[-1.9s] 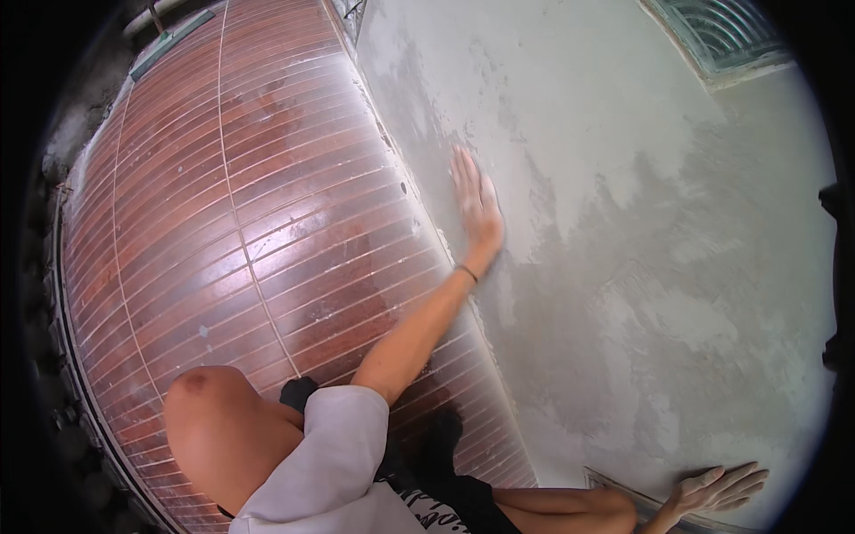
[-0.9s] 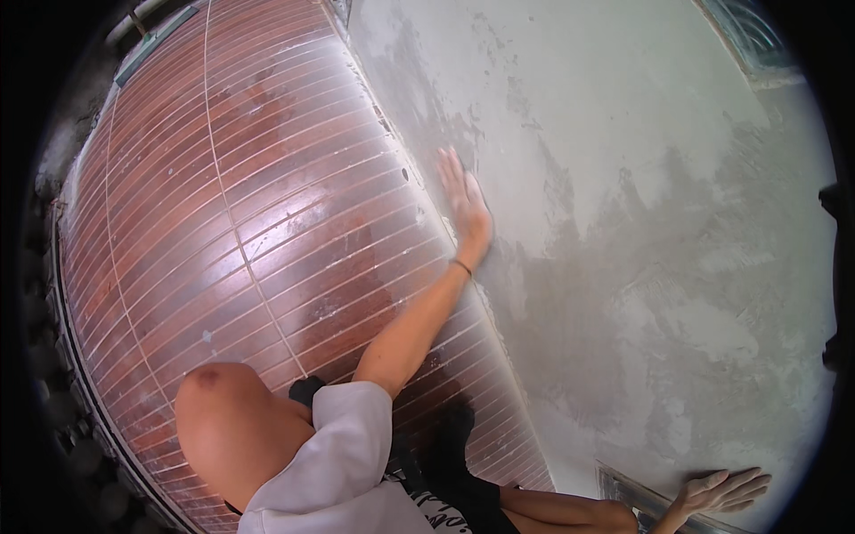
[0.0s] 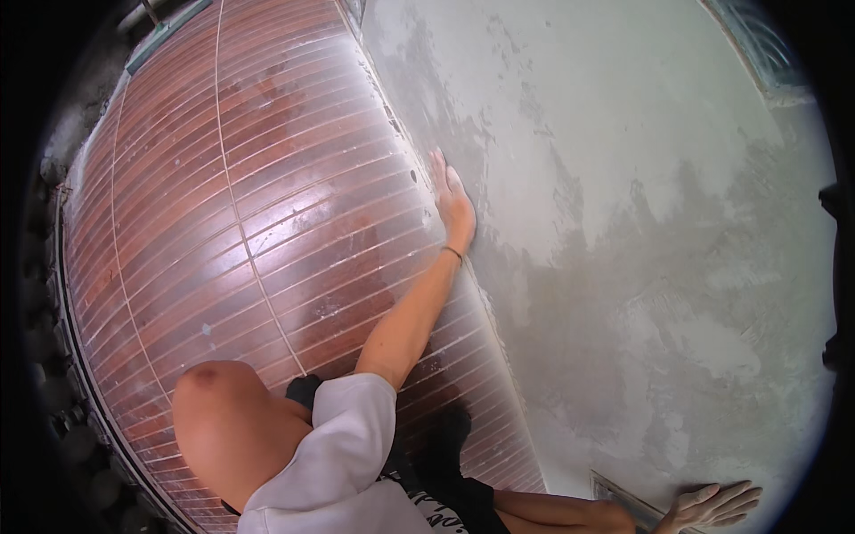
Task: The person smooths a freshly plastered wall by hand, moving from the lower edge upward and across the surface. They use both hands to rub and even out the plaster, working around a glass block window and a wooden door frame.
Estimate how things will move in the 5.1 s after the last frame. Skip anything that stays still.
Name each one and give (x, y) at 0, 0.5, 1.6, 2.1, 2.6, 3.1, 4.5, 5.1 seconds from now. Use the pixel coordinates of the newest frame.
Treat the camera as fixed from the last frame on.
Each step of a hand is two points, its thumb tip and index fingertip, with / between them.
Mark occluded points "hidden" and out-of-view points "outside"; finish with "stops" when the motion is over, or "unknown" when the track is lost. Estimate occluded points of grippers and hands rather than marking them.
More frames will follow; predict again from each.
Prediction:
small piece of sandpaper: (440, 170) (454, 190) (447, 198) (432, 171) (415, 133) (436, 176) (451, 201) (437, 157)
left hand: (455, 179)/(439, 159) (464, 199)/(449, 179) (466, 214)/(451, 194) (451, 191)/(438, 175) (423, 135)/(412, 124) (444, 175)/(430, 159) (461, 203)/(446, 184) (452, 159)/(435, 145)

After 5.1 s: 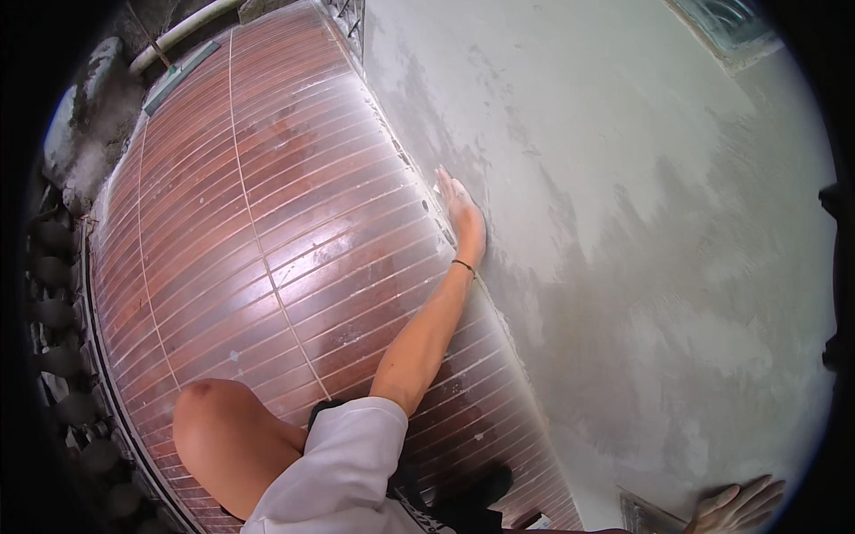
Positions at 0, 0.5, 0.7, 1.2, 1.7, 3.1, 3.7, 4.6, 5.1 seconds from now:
small piece of sandpaper: (445, 186) (465, 180) (508, 268) (495, 246) (489, 255) (531, 305) (522, 286) (461, 192) (479, 271)
left hand: (459, 187)/(443, 174) (481, 182)/(462, 159) (531, 280)/(508, 249) (513, 247)/(487, 221) (500, 252)/(479, 233) (550, 317)/(530, 285) (544, 292)/(517, 262) (471, 188)/(452, 167) (490, 274)/(478, 251)
right hand: (734, 486)/(774, 472) (670, 475)/(681, 449) (634, 462)/(634, 434) (690, 487)/(709, 462) (686, 484)/(710, 458) (684, 476)/(712, 458) stops

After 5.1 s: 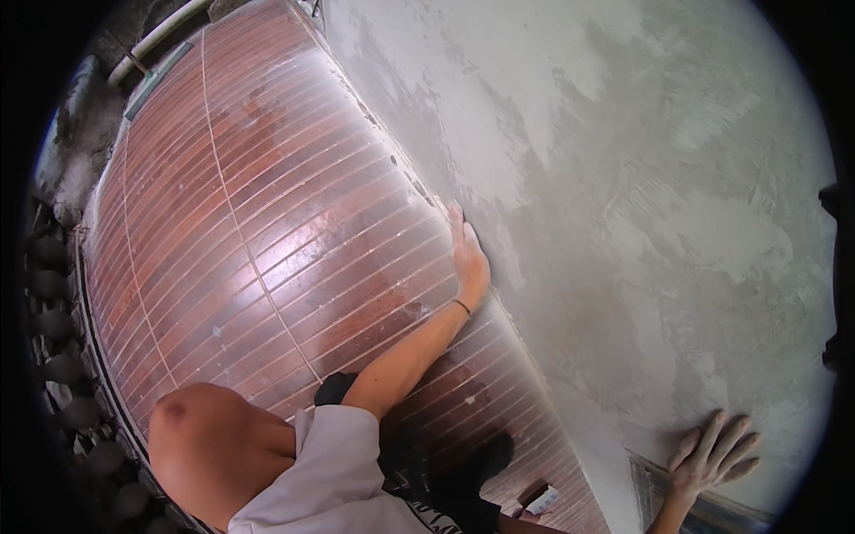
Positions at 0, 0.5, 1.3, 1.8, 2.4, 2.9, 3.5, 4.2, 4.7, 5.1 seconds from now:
small piece of sandpaper: (454, 220) (441, 202) (444, 213) (422, 178) (452, 213) (441, 205) (464, 218) (464, 192) (470, 191) (511, 239)
left hand: (465, 221)/(452, 201) (454, 204)/(437, 188) (455, 221)/(441, 204) (431, 180)/(417, 166) (465, 215)/(449, 201) (455, 211)/(443, 196) (479, 221)/(459, 204) (485, 202)/(460, 182) (488, 200)/(463, 177) (528, 243)/(501, 209)
right hand: (700, 435)/(729, 408) (696, 435)/(719, 408) (691, 440)/(717, 410) (694, 435)/(713, 406) (691, 423)/(705, 394) (675, 430)/(685, 398) (668, 436)/(684, 398) (654, 437)/(674, 389) (651, 431)/(666, 387) (650, 421)/(660, 381)

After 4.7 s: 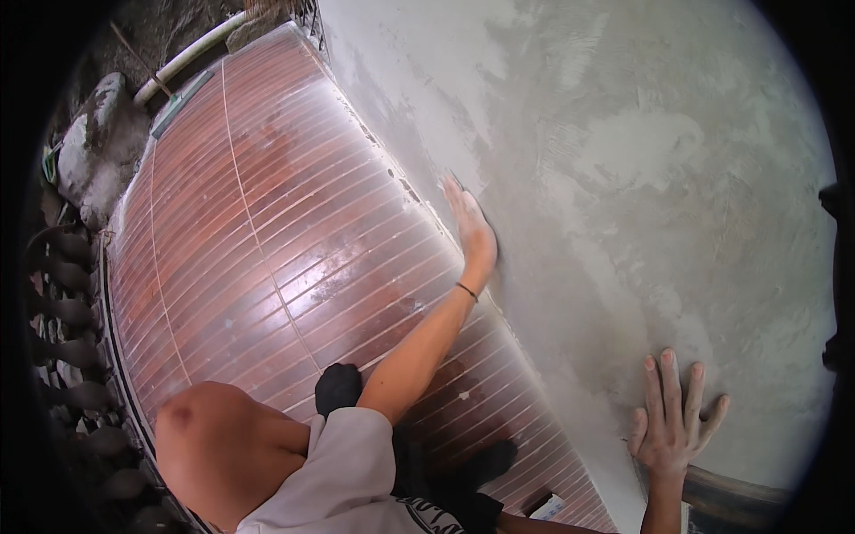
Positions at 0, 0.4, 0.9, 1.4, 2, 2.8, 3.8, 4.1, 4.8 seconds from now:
small piece of sandpaper: (453, 192) (490, 230) (492, 184) (498, 134) (514, 153) (470, 187) (462, 135) (553, 262) (483, 91)
left hand: (468, 197)/(448, 181) (504, 230)/(480, 204) (516, 196)/(485, 160) (530, 151)/(493, 116) (544, 176)/(512, 129) (488, 189)/(464, 172) (501, 160)/(470, 128) (575, 278)/(558, 231) (533, 131)/(491, 88)
right hand: (641, 407)/(654, 358) (639, 396)/(645, 352) (633, 397)/(638, 354) (662, 399)/(664, 357) (724, 423)/(750, 381) (727, 414)/(749, 371) (725, 412)/(752, 369) (726, 410)/(753, 366) (722, 413)/(743, 370)

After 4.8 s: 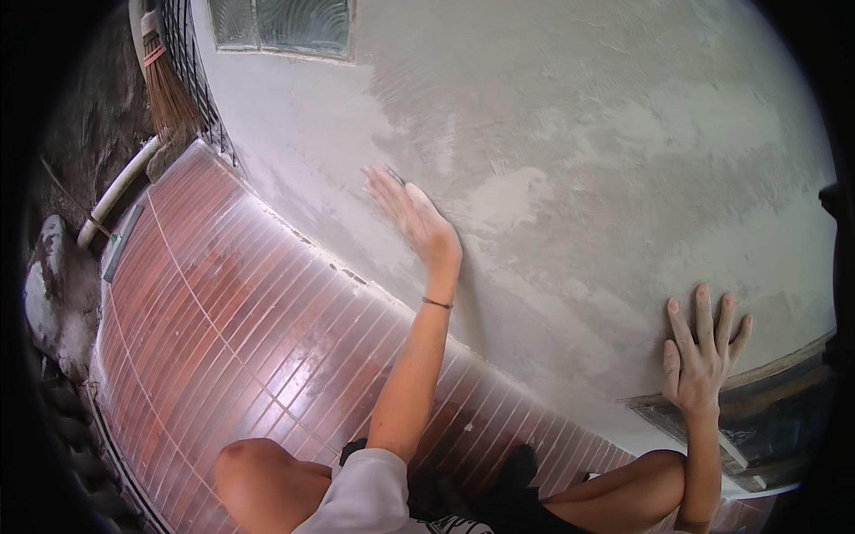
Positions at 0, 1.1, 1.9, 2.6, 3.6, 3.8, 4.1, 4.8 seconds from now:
small piece of sandpaper: (386, 187) (427, 215) (438, 140) (431, 227) (403, 172) (458, 263) (445, 211) (439, 230)
left hand: (434, 205)/(392, 181) (448, 227)/(422, 191) (456, 191)/(437, 147) (453, 237)/(434, 199) (447, 219)/(422, 181) (477, 262)/(469, 227) (465, 224)/(449, 184) (465, 238)/(446, 194)
right hand: (673, 339)/(674, 301) (668, 340)/(665, 298) (668, 341)/(665, 299) (664, 340)/(661, 300) (664, 346)/(659, 308) (663, 349)/(658, 309) (662, 348)/(657, 308) (701, 412)/(706, 382)

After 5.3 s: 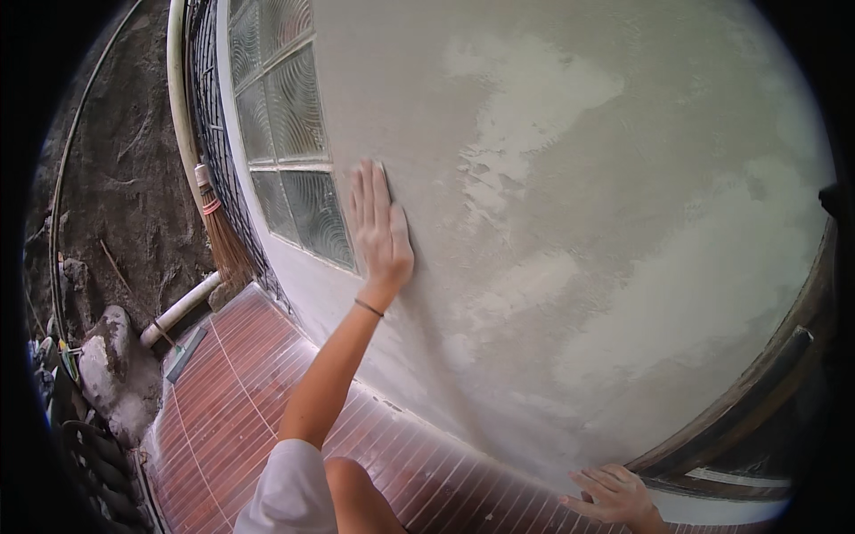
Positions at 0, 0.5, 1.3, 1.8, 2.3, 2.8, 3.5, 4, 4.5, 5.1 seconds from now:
small piece of sandpaper: (371, 188) (375, 80) (437, 217) (377, 118) (371, 61) (386, 12) (414, 142) (401, 186) (387, 163) (359, 71)
left hand: (395, 215)/(378, 174) (402, 119)/(384, 76) (451, 222)/(439, 168) (397, 139)/(379, 91) (396, 87)/(380, 42) (415, 40)/(396, 0) (435, 150)/(423, 99) (433, 201)/(423, 148) (412, 183)/(393, 138) (388, 97)/(370, 59)
right hand: (586, 486)/(556, 496) (568, 480)/(543, 475) (543, 471)/(513, 458) (543, 467)/(514, 450) (523, 466)/(489, 449) (506, 461)/(476, 448) (510, 460)/(478, 445) (497, 461)/(468, 447) (494, 466)/(464, 453) (488, 473)/(458, 462)

